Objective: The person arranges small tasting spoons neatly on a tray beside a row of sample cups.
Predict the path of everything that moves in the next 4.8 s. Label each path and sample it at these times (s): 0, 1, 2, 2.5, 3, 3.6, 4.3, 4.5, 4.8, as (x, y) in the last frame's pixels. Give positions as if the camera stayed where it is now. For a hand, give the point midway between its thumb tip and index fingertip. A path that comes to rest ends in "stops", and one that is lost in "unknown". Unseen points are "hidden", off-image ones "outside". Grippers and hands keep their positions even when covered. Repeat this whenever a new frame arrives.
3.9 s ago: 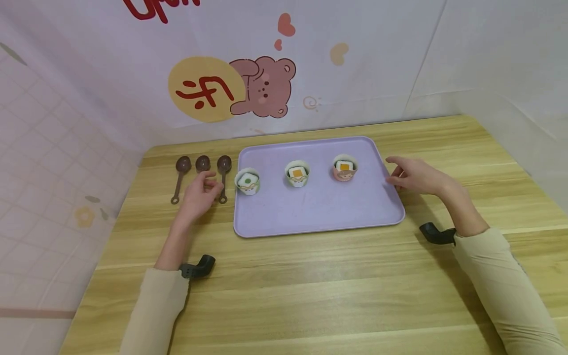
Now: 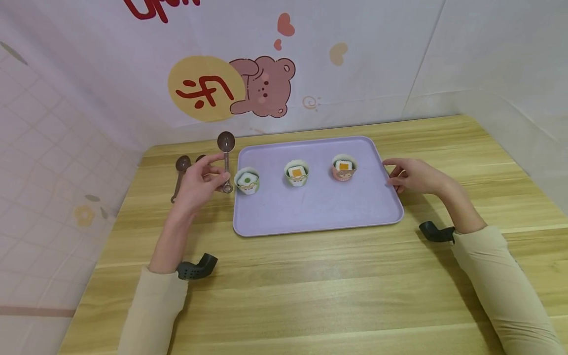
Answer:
brown plastic spoon: (226, 157) (236, 152) (254, 159) (262, 162) (268, 166) (274, 169) (276, 174) stops
left hand: (226, 165) (236, 162) (256, 167) (263, 169) (269, 172) (275, 175) (277, 180) stops

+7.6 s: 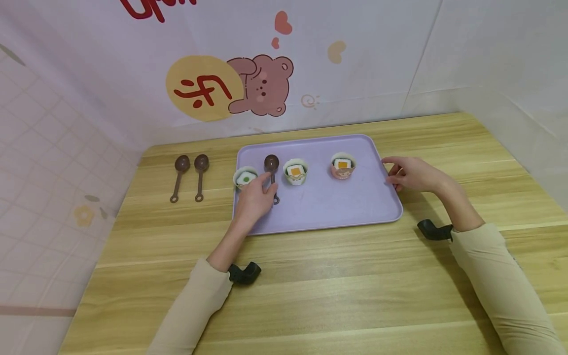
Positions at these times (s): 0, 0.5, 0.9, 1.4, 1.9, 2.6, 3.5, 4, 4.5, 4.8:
left hand: (274, 179) (276, 177) (276, 175) (274, 171) (268, 165) (253, 156) (232, 151) (221, 148) (212, 148) (205, 151)

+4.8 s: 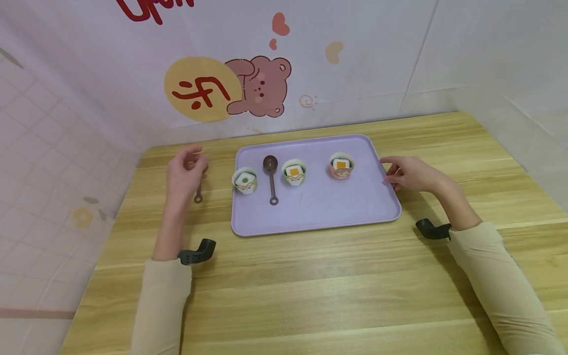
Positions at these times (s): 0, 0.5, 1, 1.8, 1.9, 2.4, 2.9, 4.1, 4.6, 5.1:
left hand: (203, 152) (195, 158) (193, 161) (192, 168) (193, 169) (195, 173) (196, 176) (197, 179) (197, 175) (199, 173)

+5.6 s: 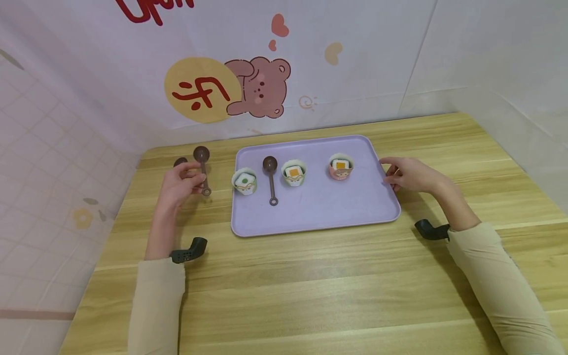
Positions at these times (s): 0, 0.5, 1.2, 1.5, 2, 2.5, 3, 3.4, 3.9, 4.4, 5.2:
brown plastic spoon: (203, 167) (207, 162) (213, 159) (217, 159) (225, 157) (231, 156) (239, 156) (244, 156) (247, 154) (254, 150) (268, 145)
left hand: (201, 169) (206, 166) (212, 163) (216, 162) (223, 162) (230, 160) (239, 161) (243, 160) (247, 158) (254, 155) (270, 149)

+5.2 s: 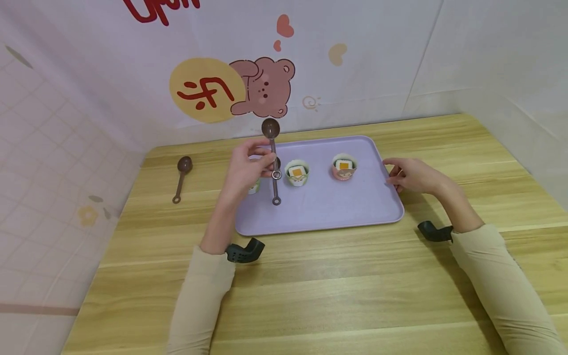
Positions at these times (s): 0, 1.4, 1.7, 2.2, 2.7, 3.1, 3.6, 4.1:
brown plastic spoon: (272, 145) (292, 139) (296, 137) (305, 137) (310, 141) (315, 145) (322, 150) (326, 155)
left hand: (274, 149) (293, 142) (298, 140) (307, 140) (313, 145) (318, 149) (323, 153) (328, 157)

